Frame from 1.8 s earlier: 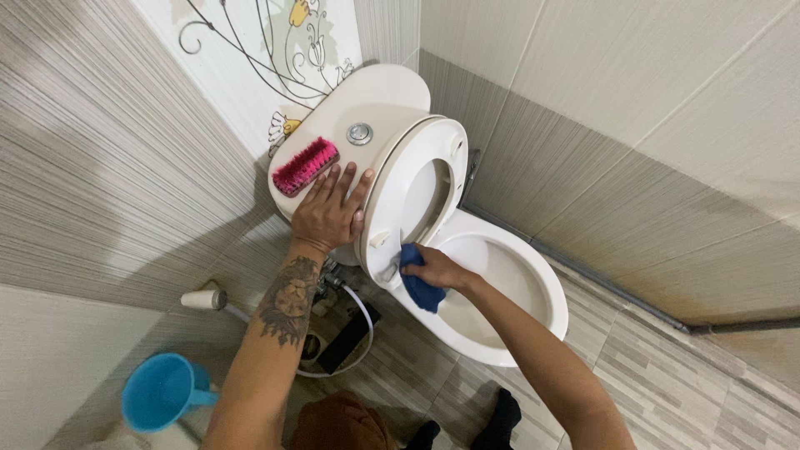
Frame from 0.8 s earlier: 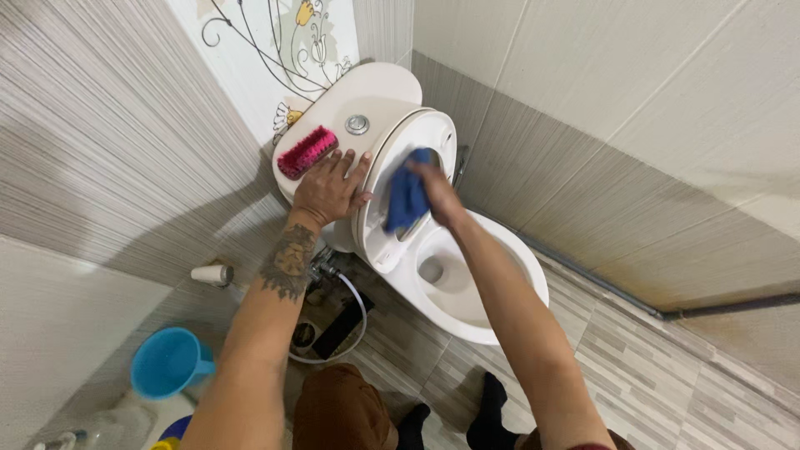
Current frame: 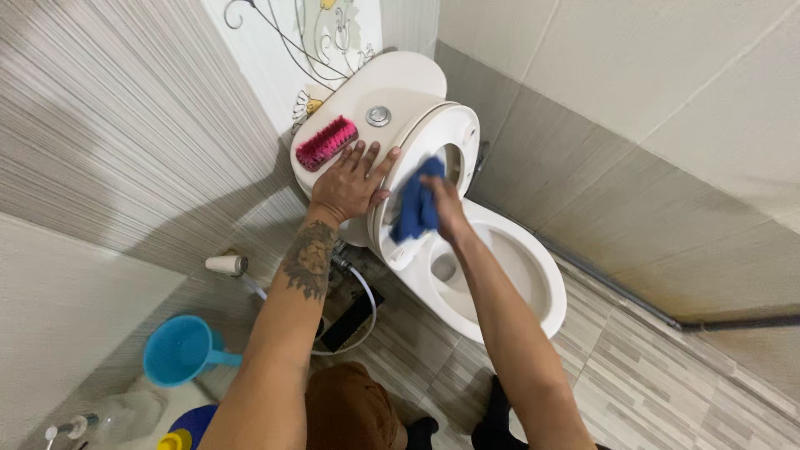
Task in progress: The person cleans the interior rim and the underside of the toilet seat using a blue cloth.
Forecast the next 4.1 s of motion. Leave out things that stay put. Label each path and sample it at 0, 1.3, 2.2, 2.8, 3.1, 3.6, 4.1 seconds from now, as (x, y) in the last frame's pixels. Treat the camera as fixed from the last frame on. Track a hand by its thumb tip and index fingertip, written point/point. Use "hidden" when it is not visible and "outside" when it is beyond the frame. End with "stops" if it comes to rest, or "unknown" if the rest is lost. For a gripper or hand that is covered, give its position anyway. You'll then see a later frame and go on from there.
blue cloth: (416, 201) (393, 246) (388, 263) (388, 266) (386, 262) (395, 273) (407, 263)
right hand: (425, 178)/(421, 179) (396, 234)/(408, 218) (387, 265)/(393, 243) (383, 246)/(394, 233) (386, 251)/(393, 237) (390, 261)/(396, 245) (425, 248)/(430, 250)

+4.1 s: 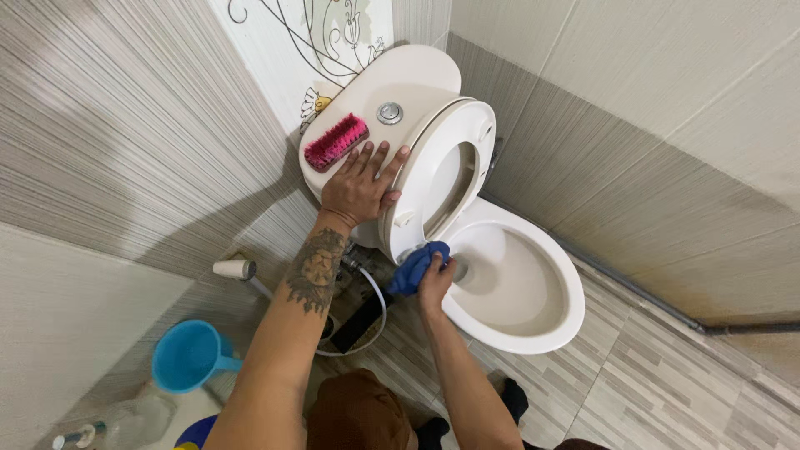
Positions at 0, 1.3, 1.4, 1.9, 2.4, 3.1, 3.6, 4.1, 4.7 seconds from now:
blue cloth: (416, 267) (455, 234) (465, 223) (479, 205) (466, 222) (479, 221) (485, 155) (487, 169) (490, 155)
right hand: (435, 252)/(440, 253) (462, 210)/(470, 209) (472, 199)/(482, 199) (481, 182)/(491, 179) (469, 203)/(478, 195) (480, 194)/(486, 184) (488, 139)/(497, 125) (484, 163)/(488, 147) (484, 155)/(487, 143)

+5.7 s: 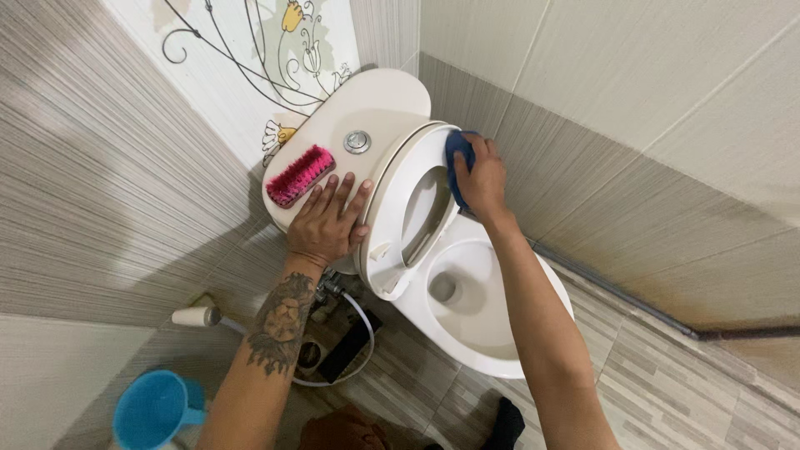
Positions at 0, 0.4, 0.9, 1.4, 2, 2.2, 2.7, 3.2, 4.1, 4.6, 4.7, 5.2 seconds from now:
blue cloth: (456, 164) (445, 158) (403, 198) (452, 167) (391, 229) (396, 238) (409, 190) (426, 176) (444, 170) (393, 241) (395, 236) (429, 172)
right hand: (453, 153)/(459, 133) (441, 166)/(450, 141) (395, 218)/(398, 187) (451, 148)/(463, 131) (387, 262)/(378, 236) (396, 265)/(372, 246) (409, 213)/(413, 180) (424, 184)/(433, 158) (446, 152)/(461, 132) (390, 265)/(378, 242) (392, 257)/(379, 237) (431, 168)/(441, 144)

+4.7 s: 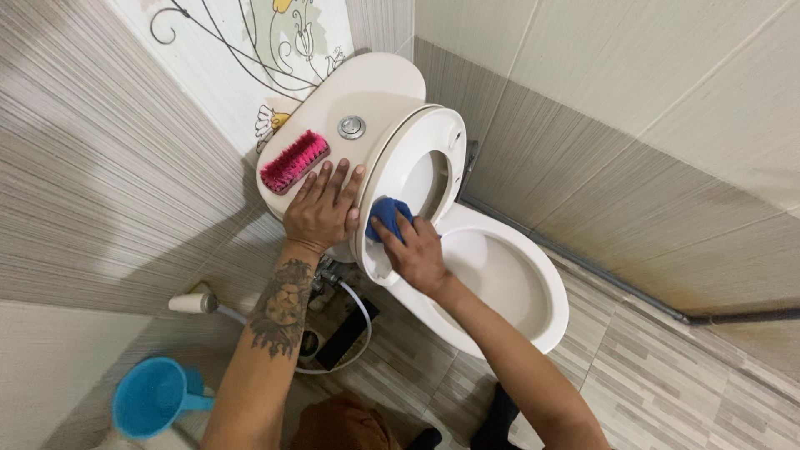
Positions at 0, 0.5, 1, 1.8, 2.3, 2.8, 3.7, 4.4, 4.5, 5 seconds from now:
blue cloth: (389, 219) (422, 153) (448, 168) (461, 172) (461, 150) (458, 181) (450, 157) (434, 150) (447, 151) (435, 145)
right hand: (386, 240)/(373, 219) (424, 149)/(434, 125) (453, 155)/(461, 136) (455, 171)/(460, 157) (451, 164)/(454, 146) (454, 167)/(457, 155) (449, 151)/(464, 130) (435, 150)/(451, 119) (448, 141)/(465, 117) (433, 137)/(452, 113)

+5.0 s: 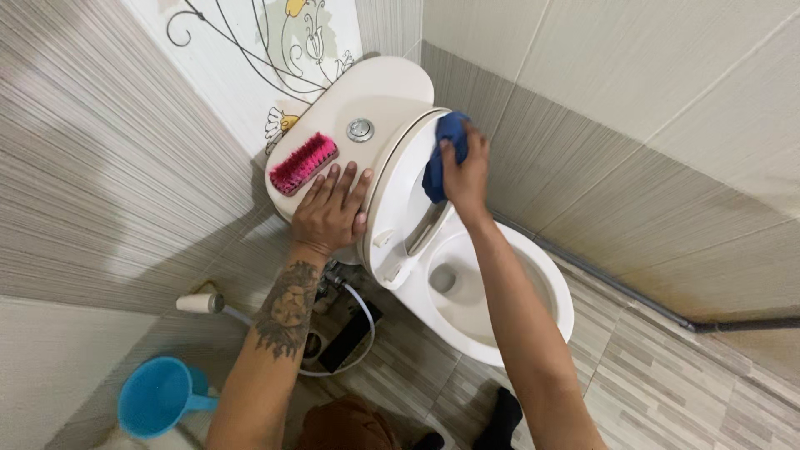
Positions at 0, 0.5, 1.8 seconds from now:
blue cloth: (444, 153) (391, 231) (388, 274)
right hand: (442, 144)/(461, 121) (386, 253)/(379, 226) (383, 286)/(389, 262)

